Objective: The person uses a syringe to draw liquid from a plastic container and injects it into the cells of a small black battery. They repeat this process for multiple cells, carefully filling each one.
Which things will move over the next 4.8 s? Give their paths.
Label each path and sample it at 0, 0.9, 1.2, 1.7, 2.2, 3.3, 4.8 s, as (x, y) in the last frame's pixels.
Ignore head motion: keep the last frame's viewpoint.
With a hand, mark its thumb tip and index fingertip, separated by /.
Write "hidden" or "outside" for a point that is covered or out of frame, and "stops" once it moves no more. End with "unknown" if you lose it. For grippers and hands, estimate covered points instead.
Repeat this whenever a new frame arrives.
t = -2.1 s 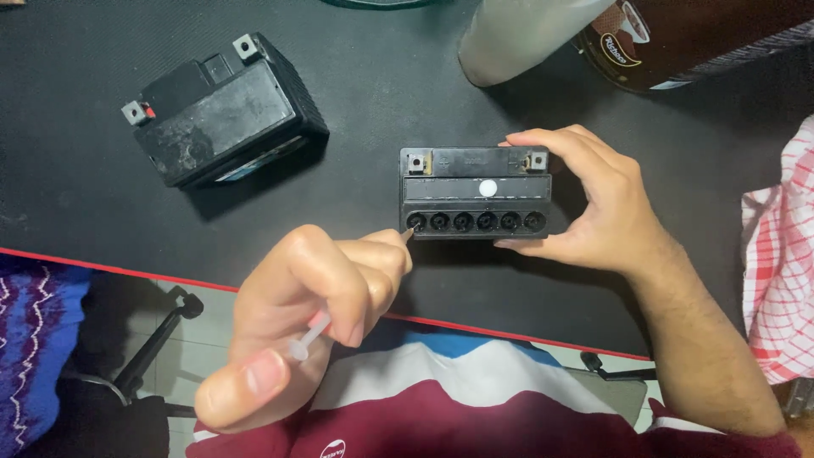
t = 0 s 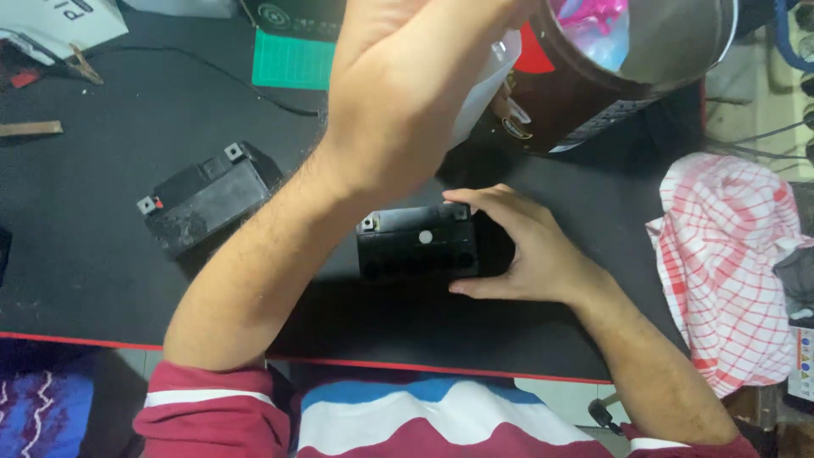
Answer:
left hand: outside/(478, 38) outside outside outside outside outside outside
right hand: (453, 288)/(449, 199) outside outside outside outside outside outside

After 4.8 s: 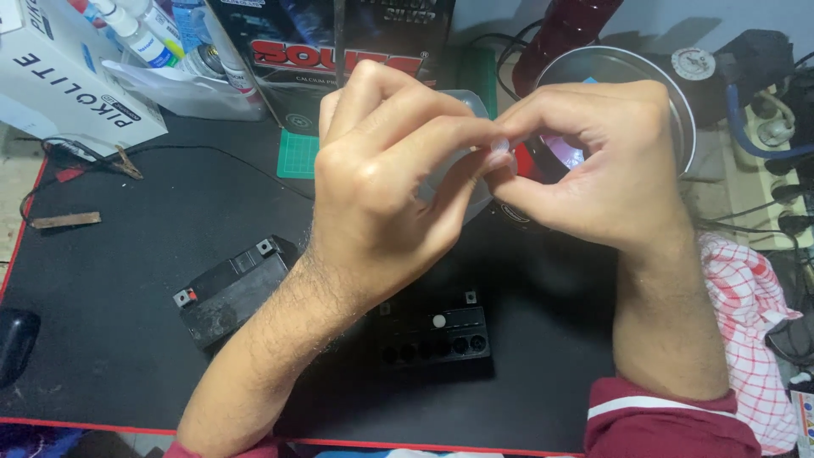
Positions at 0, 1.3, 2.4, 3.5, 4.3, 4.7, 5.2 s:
small plastic syringe: (497, 149) (503, 144) (488, 129) (500, 149) (499, 147) (500, 152) (511, 152)
left hand: (502, 135)/(502, 131) (492, 127)/(492, 138) (496, 144)/(480, 121) (473, 183)/(483, 135) (459, 184)/(478, 132) (457, 185)/(479, 132) (465, 196)/(478, 141)
right hand: (495, 147)/(496, 150) (475, 157)/(498, 171) (463, 149)/(482, 149) (502, 118)/(512, 129) (500, 128)/(519, 127) (500, 133)/(516, 130) (525, 120)/(531, 118)

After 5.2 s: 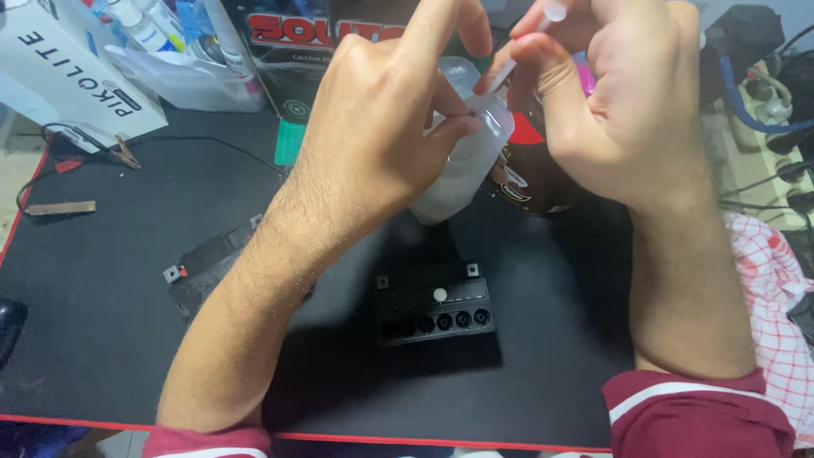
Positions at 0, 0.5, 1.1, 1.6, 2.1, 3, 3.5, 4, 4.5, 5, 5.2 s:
small plastic syringe: (506, 70) (495, 69) (510, 59) (505, 50) (513, 43) (551, 38) (583, 182) (604, 275) (559, 434) (528, 438) (533, 435)
black battery with six open cells: (435, 303) (435, 303) (435, 303) (435, 303) (435, 303) (435, 303) (435, 303) (426, 318) (409, 369) (411, 379) (413, 379)
left hand: (462, 136)/(472, 50) (457, 129)/(464, 44) (458, 123)/(469, 39) (465, 122)/(468, 28) (466, 122)/(469, 30) (550, 179)/(507, 125) (421, 378)/(373, 252) (410, 369)/(380, 303) (401, 421)/(359, 363) (400, 429)/(359, 373) (401, 431)/(361, 376)
right hand: (518, 23)/(526, 35) (497, 46)/(501, 55) (518, 18)/(529, 32) (490, 45)/(502, 54) (501, 36)/(514, 42) outside/(557, 15) unknown

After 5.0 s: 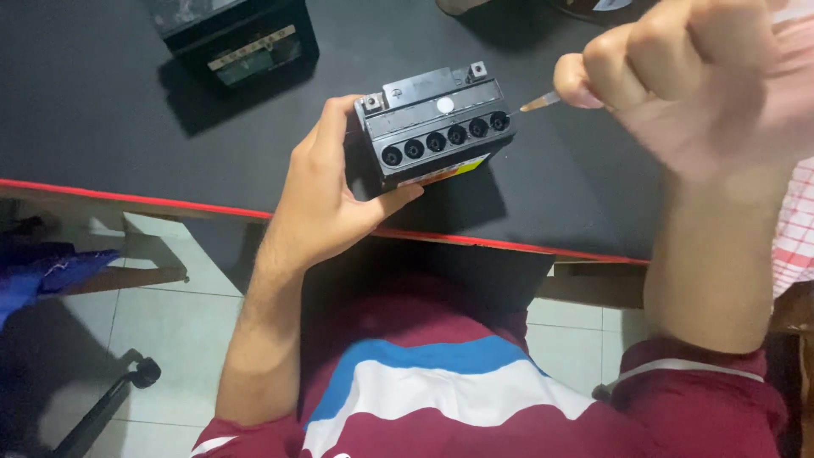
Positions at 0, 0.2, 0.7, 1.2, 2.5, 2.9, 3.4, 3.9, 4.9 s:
small plastic syringe: (604, 84) (608, 88) (714, 90) (692, 108) (671, 131) (679, 123) (638, 132) (619, 136) (584, 149)
black battery with six open cells: (436, 129) (439, 129) (440, 146) stops
left hand: (419, 185)/(377, 108) (419, 188)/(380, 112) (422, 199)/(391, 116) (422, 208)/(391, 117) stops
right hand: (799, 29)/(741, 51) (777, 60)/(733, 66) outside/(772, 83) outside/(770, 98) outside/(723, 123) outside/(720, 120) outside/(684, 139) outside/(654, 131) (736, 116)/(629, 144)

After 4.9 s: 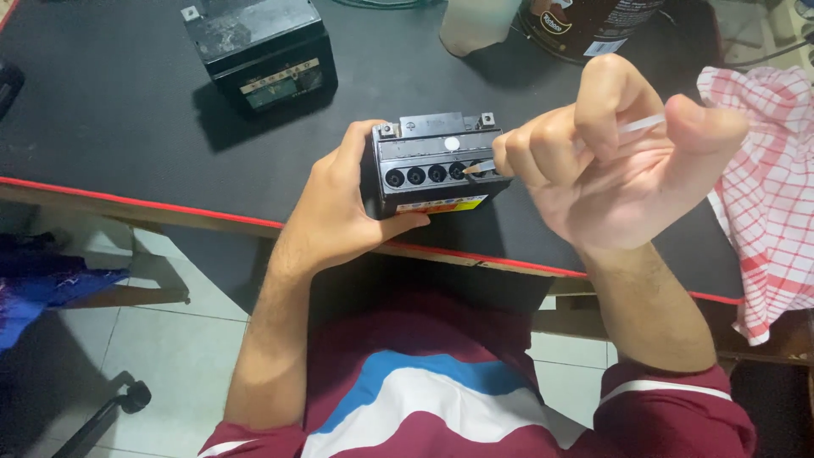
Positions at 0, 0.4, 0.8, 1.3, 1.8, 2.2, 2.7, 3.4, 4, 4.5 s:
small plastic syringe: (566, 145) (563, 139) (534, 142) (529, 144) (485, 149) (478, 149) (445, 154) (458, 154) (447, 143) (432, 190)
left hand: (429, 221)/(395, 134) (428, 222)/(396, 133) (428, 221)/(395, 135) (426, 221)/(394, 135) (423, 221)/(391, 136) (422, 221)/(391, 138) (421, 222)/(390, 137) (341, 167)/(379, 101) (432, 185)/(430, 191) (412, 181)/(442, 177)
right hand: (683, 107)/(606, 143) (710, 95)/(610, 131) (640, 108)/(575, 141) (659, 94)/(586, 126) (564, 114)/(533, 133) (563, 118)/(542, 117) (510, 127)/(494, 123) (528, 133)/(521, 126) (462, 230)/(434, 260) (528, 144)/(522, 64)

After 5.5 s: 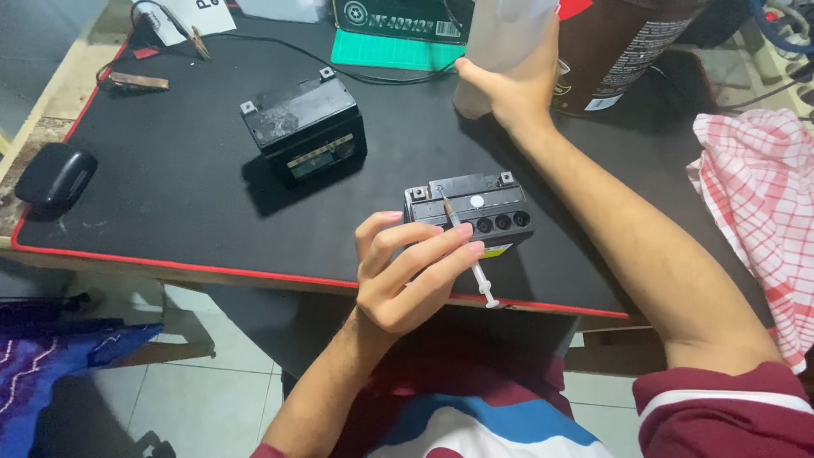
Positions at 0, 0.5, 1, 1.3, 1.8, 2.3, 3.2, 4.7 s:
small plastic syringe: (468, 248) (472, 253) (476, 253) (493, 253) (532, 241) (657, 186) (753, 112) (703, 145)
translucent plastic container with flip lid: (506, 48) (521, 64) (594, 122) (613, 151) (614, 160) (650, 188) stops
left hand: (455, 238)/(478, 246) (456, 237)/(480, 245) (465, 239)/(483, 247) (482, 238)/(502, 250) (521, 222)/(541, 233) (635, 153)/(659, 167) (745, 124)/(749, 120) (686, 146)/(679, 155)
right hand: (462, 60)/(529, 8) (476, 88)/(537, 44) (522, 150)/(592, 83) (538, 181)/(613, 117) (535, 191)/(617, 124) (765, 241)/outside (809, 83)/outside (753, 126)/(762, 133)

